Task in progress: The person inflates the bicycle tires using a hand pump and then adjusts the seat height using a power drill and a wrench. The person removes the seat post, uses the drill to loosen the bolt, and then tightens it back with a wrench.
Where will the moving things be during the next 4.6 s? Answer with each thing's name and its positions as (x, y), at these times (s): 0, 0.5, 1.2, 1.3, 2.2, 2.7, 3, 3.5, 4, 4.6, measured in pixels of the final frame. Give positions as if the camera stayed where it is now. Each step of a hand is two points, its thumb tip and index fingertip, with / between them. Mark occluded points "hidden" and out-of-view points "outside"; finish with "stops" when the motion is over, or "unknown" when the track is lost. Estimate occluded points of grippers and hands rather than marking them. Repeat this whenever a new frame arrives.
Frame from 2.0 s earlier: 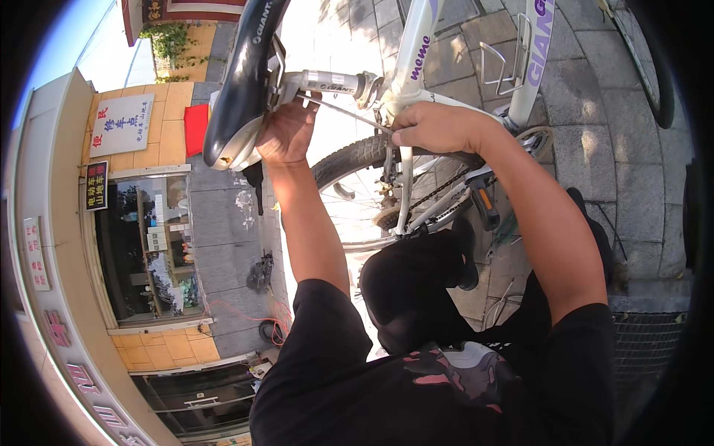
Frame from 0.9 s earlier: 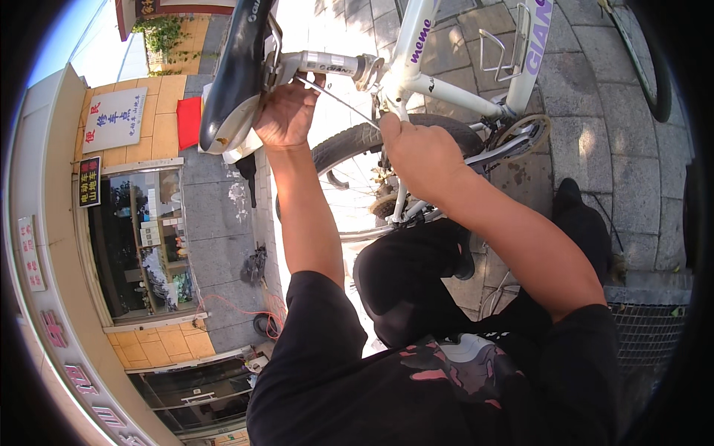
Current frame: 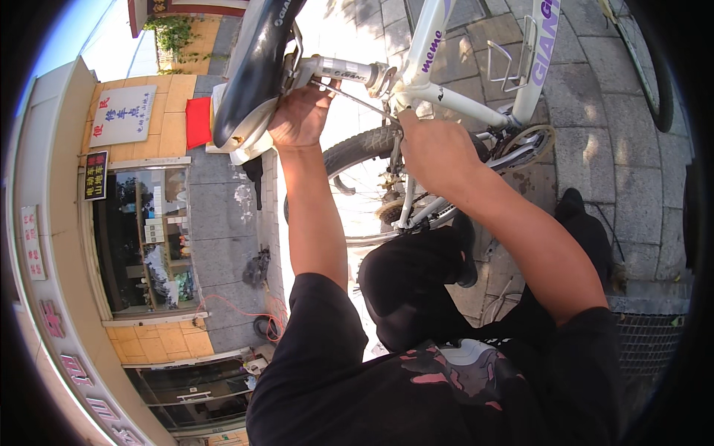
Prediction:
black and grey bicycle saddle: (254, 74) (254, 74) (261, 81) (262, 82) (272, 70) (274, 63) (269, 71) (273, 76) (259, 82) (270, 77)
long metal hex wrench: (359, 101) (381, 121) outside outside outside outside outside outside (387, 24) (417, 0)
left hand: (260, 84)/(285, 53) (263, 102)/(280, 69) (292, 92)/(299, 54) (293, 92)/(297, 54) (304, 78)/(306, 56) (308, 71)/(311, 50) (297, 74)/(309, 46) (293, 77)/(303, 49) (274, 80)/(279, 50) (293, 76)/(298, 51)
right hand: (407, 145)/(411, 131) (429, 155)/(430, 146) (300, 52)/(316, 56) (303, 52)/(317, 57) (319, 29)/(327, 38) (326, 11)/(335, 30) (328, 20)/(340, 35) (324, 33)/(345, 48) (312, 44)/(342, 53) (323, 40)/(333, 47)

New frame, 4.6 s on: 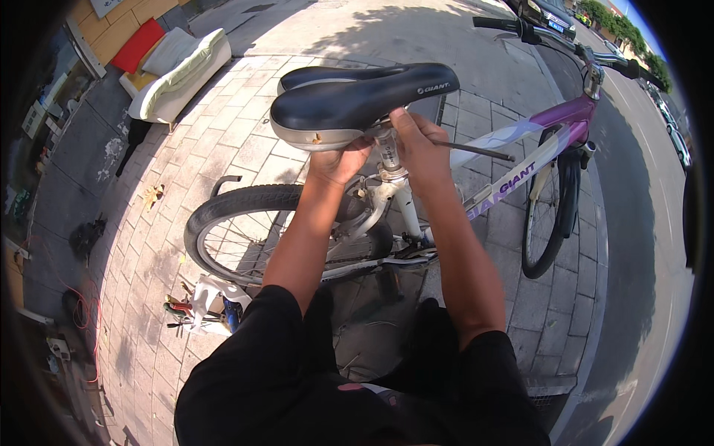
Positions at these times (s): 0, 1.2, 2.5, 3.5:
black and grey bicycle saddle: (351, 101) (389, 50) (365, 46) (367, 45)
long metal hex wrench: (471, 149) (485, 65) (464, 91) (468, 78)
left hand: (338, 107)/(357, 93) (380, 107)/(386, 91) (373, 99)/(384, 88) (372, 97)/(377, 81)
right hand: (392, 110)/(387, 119) (453, 86)/(444, 95) (431, 90)/(433, 106) (419, 89)/(425, 100)

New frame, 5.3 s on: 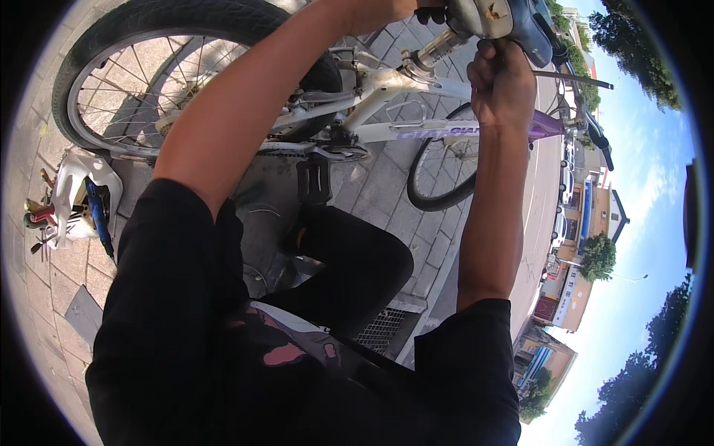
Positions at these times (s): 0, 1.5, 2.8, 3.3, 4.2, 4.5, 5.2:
black and grey bicycle saddle: (508, 22) outside (526, 54) (431, 254) (346, 334) (339, 335) (330, 334)
long metal hex wrench: (569, 78) (526, 48) (511, 128) (415, 279) (344, 331) (336, 334) hidden
left hand: outside/(453, 3) outside outside (326, 73)/(333, 59) (274, 168)/(266, 159) (274, 174)/(266, 165) (268, 184)/(258, 174)
right hand: (503, 38)/(492, 39) (485, 22)/(469, 40) (490, 83)/(488, 82) (398, 261)/(395, 262) (326, 331)/(322, 331) (318, 333)/(313, 332) (267, 332)/(267, 334)

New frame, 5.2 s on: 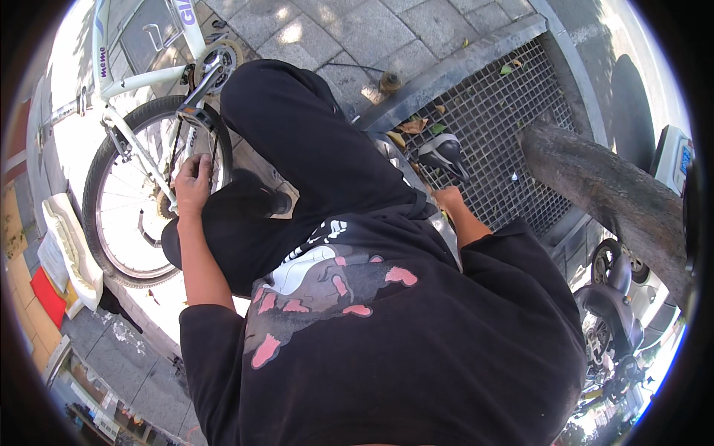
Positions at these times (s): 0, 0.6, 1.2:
left hand: (204, 158)/(203, 160) (210, 164)/(209, 168) (208, 172)/(206, 175)
right hand: (433, 193)/(438, 194) (416, 176)/(419, 180) (400, 183)/(404, 183)

